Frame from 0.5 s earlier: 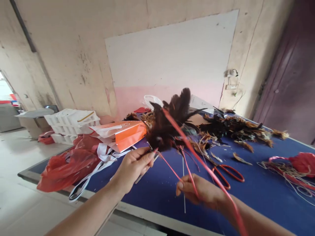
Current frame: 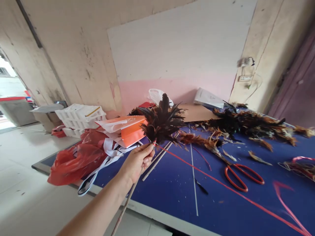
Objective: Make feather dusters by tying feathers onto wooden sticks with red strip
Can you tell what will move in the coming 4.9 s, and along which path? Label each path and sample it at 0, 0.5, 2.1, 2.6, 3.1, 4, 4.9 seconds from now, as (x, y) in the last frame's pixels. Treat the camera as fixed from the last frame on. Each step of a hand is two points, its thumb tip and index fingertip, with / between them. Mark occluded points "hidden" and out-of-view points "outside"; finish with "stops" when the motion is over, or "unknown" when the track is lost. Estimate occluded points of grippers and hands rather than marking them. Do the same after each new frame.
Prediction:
feather duster on wooden stick: (157, 132) (182, 143) (188, 143) (186, 142) (183, 141) (185, 139) (191, 138)
long red plastic strip: hidden hidden (211, 180) (202, 171) (195, 163) (212, 178) (217, 190)
small brown feather tuft: (263, 144) (263, 144) (263, 144) (259, 136) (236, 133) (189, 145) (193, 146)
left hand: (154, 146)/(152, 152) (179, 157)/(176, 166) (184, 154)/(187, 155) unknown

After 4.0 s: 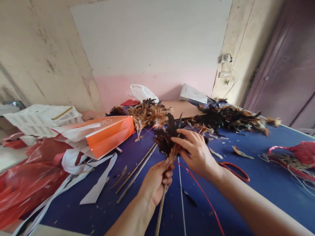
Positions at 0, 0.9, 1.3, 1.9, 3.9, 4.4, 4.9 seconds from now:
feather duster on wooden stick: (170, 143) (176, 142) (176, 142) (176, 142) (175, 151) (134, 129) (186, 149)
long red plastic strip: (202, 190) (208, 208) (201, 205) (201, 204) (224, 198) hidden hidden
small brown feather tuft: (173, 153) (180, 154) (179, 150) (180, 151) hidden hidden hidden
left hand: (170, 160)/(170, 163) (176, 163)/(175, 167) (175, 162)/(176, 167) (177, 162)/(178, 167) (158, 191)/(161, 194) (130, 154)/(130, 160) (177, 181)/(177, 184)
right hand: (183, 147)/(173, 139) (173, 160)/(177, 166) (175, 158)/(177, 160) (175, 159)/(181, 163) (194, 200)/(191, 206) unknown

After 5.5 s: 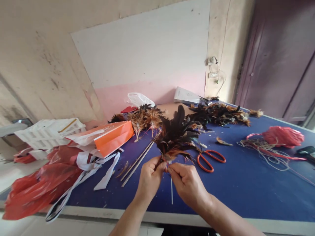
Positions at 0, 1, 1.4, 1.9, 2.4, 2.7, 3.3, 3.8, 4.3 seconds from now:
feather duster on wooden stick: (171, 146) (174, 140) (172, 137) (176, 133) (173, 132) (164, 127) (164, 132) stops
long red plastic strip: (168, 167) (206, 203) (208, 204) (201, 194) (203, 190) (200, 183) (192, 160) (190, 163) (191, 167)
brown and black feather tuft: (187, 136) (187, 136) (187, 136) (187, 136) (187, 136) (187, 136) (187, 136) (188, 137) (190, 122)
left hand: (165, 161)/(169, 160) (171, 161)/(172, 164) (169, 155)/(172, 155) (174, 153)/(172, 152) (173, 147)/(175, 154) (166, 141)/(165, 146) (163, 145)/(164, 145) stops
right hand: (169, 168)/(173, 181) (171, 159)/(174, 169) (171, 154)/(172, 160) (173, 147)/(174, 153) (172, 144)/(175, 153) (170, 145)/(170, 152) (192, 141)/(192, 142) (191, 142)/(190, 143) (188, 129)/(189, 132)

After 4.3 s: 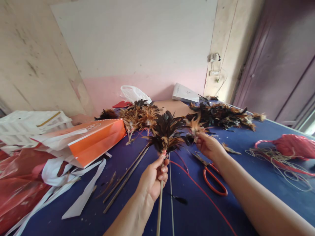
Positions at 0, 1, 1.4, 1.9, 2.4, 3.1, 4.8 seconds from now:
feather duster on wooden stick: (165, 139) (166, 138) (165, 138) (165, 138) (167, 139) (173, 151) (138, 135)
long red plastic strip: (199, 189) (200, 200) (198, 201) (198, 201) (200, 198) (202, 222) hidden
brown and black feather tuft: (195, 127) (170, 143) (170, 144) (171, 144) (172, 144) hidden hidden
left hand: (163, 157)/(165, 157) (166, 158)/(168, 159) (165, 157)/(166, 160) (167, 156)/(166, 159) (170, 155)/(169, 161) (156, 175)/(159, 164) (137, 153)/(137, 162)
right hand: (193, 135)/(194, 138) (170, 150)/(171, 151) (169, 152)/(170, 153) (168, 151)/(170, 155) (168, 155)/(171, 160) (160, 171)/(163, 174) unknown

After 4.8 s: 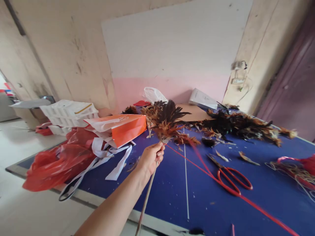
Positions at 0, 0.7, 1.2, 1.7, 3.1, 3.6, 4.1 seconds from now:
feather duster on wooden stick: (165, 128) (181, 131) (191, 138) (190, 137) (194, 139) (193, 137) (192, 136)
long red plastic strip: hidden (219, 191) (196, 169) (190, 159) (190, 155) hidden hidden
left hand: (163, 142)/(162, 148) (180, 147)/(178, 154) (188, 153)/(186, 157) (187, 155)/(182, 159) (193, 158)/(192, 161) (194, 159)/(191, 161) (186, 153)/(192, 156)

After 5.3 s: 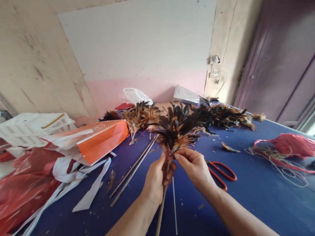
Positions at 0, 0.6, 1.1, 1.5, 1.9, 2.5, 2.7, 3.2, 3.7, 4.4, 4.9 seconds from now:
feather duster on wooden stick: (173, 138) (158, 136) (151, 135) (150, 135) (154, 137) (154, 137) (155, 137) (155, 136) (157, 135) stops
long red plastic strip: (171, 157) (165, 159) (187, 180) (181, 182) (187, 180) (188, 180) (192, 181) (200, 200) (191, 196) (201, 205) (204, 208)
golden brown feather tuft: (194, 129) (194, 129) (194, 129) (180, 139) (187, 149) (180, 150) (186, 135) (163, 143) (161, 143) (156, 144) (159, 145)
left hand: (168, 153)/(174, 163) (154, 151)/(154, 156) (150, 151)/(150, 154) (148, 151)/(148, 154) (153, 152)/(153, 156) (153, 153)/(154, 156) (154, 153)/(155, 157) (158, 153)/(159, 158) (159, 153)/(160, 160) (161, 156)/(160, 161) (161, 156)/(159, 165)
right hand: (175, 154)/(175, 158) (170, 162)/(166, 165) (187, 141)/(185, 139) (179, 140)/(178, 142) (191, 144)/(188, 141) (186, 155)/(187, 157) (180, 144)/(182, 149) (160, 150)/(162, 154) (160, 150)/(163, 156) (159, 157)/(159, 156) (157, 158)/(160, 159)

